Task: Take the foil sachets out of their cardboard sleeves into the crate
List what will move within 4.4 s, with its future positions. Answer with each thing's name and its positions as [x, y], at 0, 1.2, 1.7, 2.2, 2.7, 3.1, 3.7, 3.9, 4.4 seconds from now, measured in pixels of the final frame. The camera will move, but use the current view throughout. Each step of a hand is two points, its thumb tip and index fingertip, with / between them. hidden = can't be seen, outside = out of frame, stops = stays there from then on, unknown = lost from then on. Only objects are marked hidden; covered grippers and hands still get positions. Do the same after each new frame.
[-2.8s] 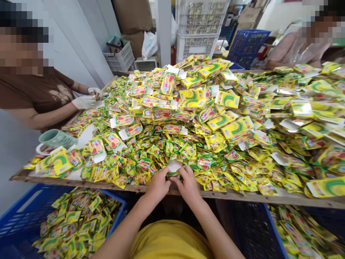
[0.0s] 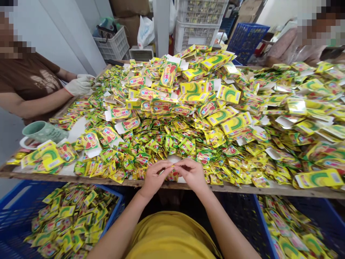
yellow cardboard sleeve: [174, 171] [71, 200] hidden hidden hidden hidden hidden hidden hidden
yellow cardboard sleeve: [237, 123] [237, 123] [237, 123] [237, 123] [237, 123] [237, 123] [184, 167] [178, 165] [181, 167]
bunch of foil sachets: hidden [200, 152] [177, 171] [178, 173] [198, 162] [220, 169] [222, 160] [193, 160] [185, 167]
left hand: [172, 169]/[174, 167] [70, 197]/[62, 191] [157, 172]/[160, 170] [173, 171]/[173, 166] [195, 165]/[195, 157] [236, 143]/[237, 137] [183, 176]/[188, 165] [180, 169]/[178, 164] [183, 171]/[179, 163]
right hand: [175, 168]/[173, 167] [196, 154]/[200, 161] [178, 171]/[175, 166] [174, 172]/[178, 170] [197, 164]/[195, 162] [219, 165]/[219, 166] [220, 158]/[216, 154] [191, 163]/[190, 157] [186, 168]/[179, 165]

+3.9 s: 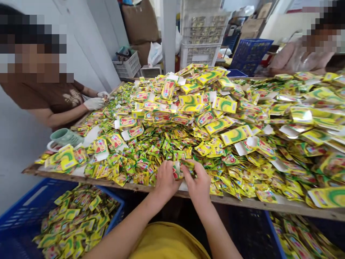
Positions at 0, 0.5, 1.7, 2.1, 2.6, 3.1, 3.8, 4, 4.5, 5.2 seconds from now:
yellow cardboard sleeve: [177, 171] [179, 174] [168, 177] [171, 177] [169, 175] [169, 175] [166, 178] stops
bunch of foil sachets: [188, 165] [181, 173] [170, 175] [172, 173] hidden hidden hidden hidden hidden hidden
left hand: [178, 175]/[176, 169] [181, 177]/[177, 169] [173, 184]/[175, 175] [174, 182]/[176, 176] [173, 181]/[175, 174] [174, 184]/[175, 176] [164, 177]/[168, 165] [164, 176]/[170, 165] [164, 173]/[167, 168] [167, 180]/[170, 176]
right hand: [186, 167]/[186, 162] [182, 173]/[176, 170] [173, 178]/[166, 173] [175, 179]/[169, 173] [172, 177]/[168, 175] [165, 183]/[168, 185] [171, 179]/[170, 178] [170, 178]/[170, 178] [171, 174]/[169, 170] [173, 179]/[169, 175]

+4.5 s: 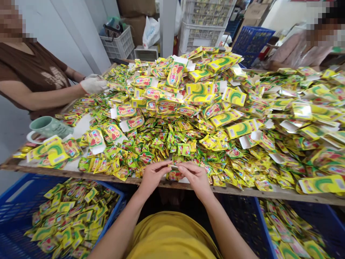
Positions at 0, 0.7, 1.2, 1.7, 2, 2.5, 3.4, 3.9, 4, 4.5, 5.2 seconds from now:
yellow cardboard sleeve: [174, 172] [174, 173] [136, 180] hidden hidden hidden hidden hidden hidden hidden hidden
yellow cardboard sleeve: [242, 129] [242, 129] [242, 129] [242, 129] [242, 129] [242, 129] [242, 129] [252, 126] [240, 128] [185, 160] [185, 170]
bunch of foil sachets: hidden hidden hidden [198, 148] [196, 152] [186, 162] [216, 171] [213, 178] [224, 176] [202, 158] [194, 170]
left hand: [171, 167]/[172, 162] [174, 174]/[177, 170] [134, 169]/[135, 164] unknown
right hand: [179, 169]/[176, 165] [180, 173]/[176, 170] [191, 148]/[191, 139] [195, 149]/[200, 146] [195, 153]/[197, 149] [191, 161]/[191, 161] [216, 167]/[216, 170] [218, 176]/[216, 173] [226, 174]/[224, 172] [201, 158]/[199, 153] [194, 170]/[188, 170]

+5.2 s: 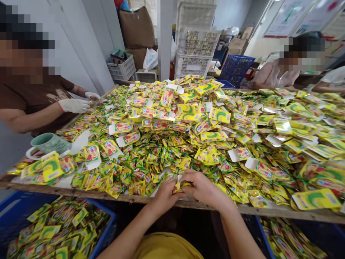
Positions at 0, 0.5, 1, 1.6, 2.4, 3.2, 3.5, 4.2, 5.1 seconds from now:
yellow cardboard sleeve: [177, 186] [173, 181] [172, 183] [170, 188] [170, 185] [120, 191] hidden hidden hidden
bunch of foil sachets: [185, 185] [177, 179] hidden hidden hidden hidden hidden hidden hidden
bunch of foil sachets: hidden hidden hidden hidden hidden [181, 165] [185, 164] [164, 174] [176, 185]
left hand: [184, 192]/[181, 188] [179, 189]/[178, 183] [177, 189]/[178, 181] [170, 189]/[172, 180] [169, 180]/[173, 176] [116, 185]/[116, 179] unknown
right hand: [185, 184]/[179, 185] [178, 178]/[175, 178] [171, 192]/[172, 191] [174, 187]/[173, 187] [175, 179]/[172, 178] [183, 168]/[180, 160] [189, 161]/[185, 160] [168, 174]/[166, 172] [176, 187]/[174, 183]

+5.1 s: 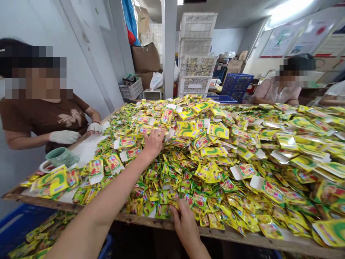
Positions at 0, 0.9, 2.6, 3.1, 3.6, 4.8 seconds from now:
yellow cardboard sleeve: [152, 131] [167, 196] [162, 207] hidden hidden hidden
bunch of foil sachets: [174, 204] [171, 191] hidden hidden hidden hidden
bunch of foil sachets: hidden hidden hidden hidden [171, 200] [189, 187]
left hand: [162, 142]/[166, 133] [171, 203]/[170, 200] [162, 214]/[166, 207] unknown
right hand: [175, 207]/[172, 202] [177, 199]/[169, 199] [171, 214]/[164, 207] [188, 181]/[186, 174] [178, 200]/[171, 200] [188, 186]/[189, 185]

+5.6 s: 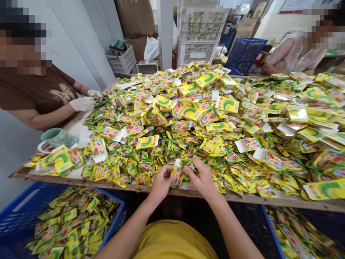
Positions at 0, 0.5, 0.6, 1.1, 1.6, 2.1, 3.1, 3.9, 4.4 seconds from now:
bunch of foil sachets: [189, 166] [186, 165] [186, 166] [182, 171] [181, 169] hidden hidden hidden hidden
bunch of foil sachets: hidden hidden hidden hidden hidden hidden hidden [196, 160] [187, 176]
left hand: [178, 178]/[176, 172] [177, 177]/[175, 172] [176, 177]/[174, 172] [175, 177]/[175, 172] [179, 179]/[179, 173] [178, 178]/[179, 172] [175, 175]/[177, 173] [174, 184]/[176, 169] [168, 179]/[170, 170]
right hand: [186, 166]/[185, 165] [185, 164]/[186, 161] [182, 168]/[183, 164] [180, 170]/[181, 165] [184, 173]/[177, 169] [176, 178]/[176, 177] [179, 175]/[176, 172] [194, 159]/[199, 158] [185, 182]/[182, 169]

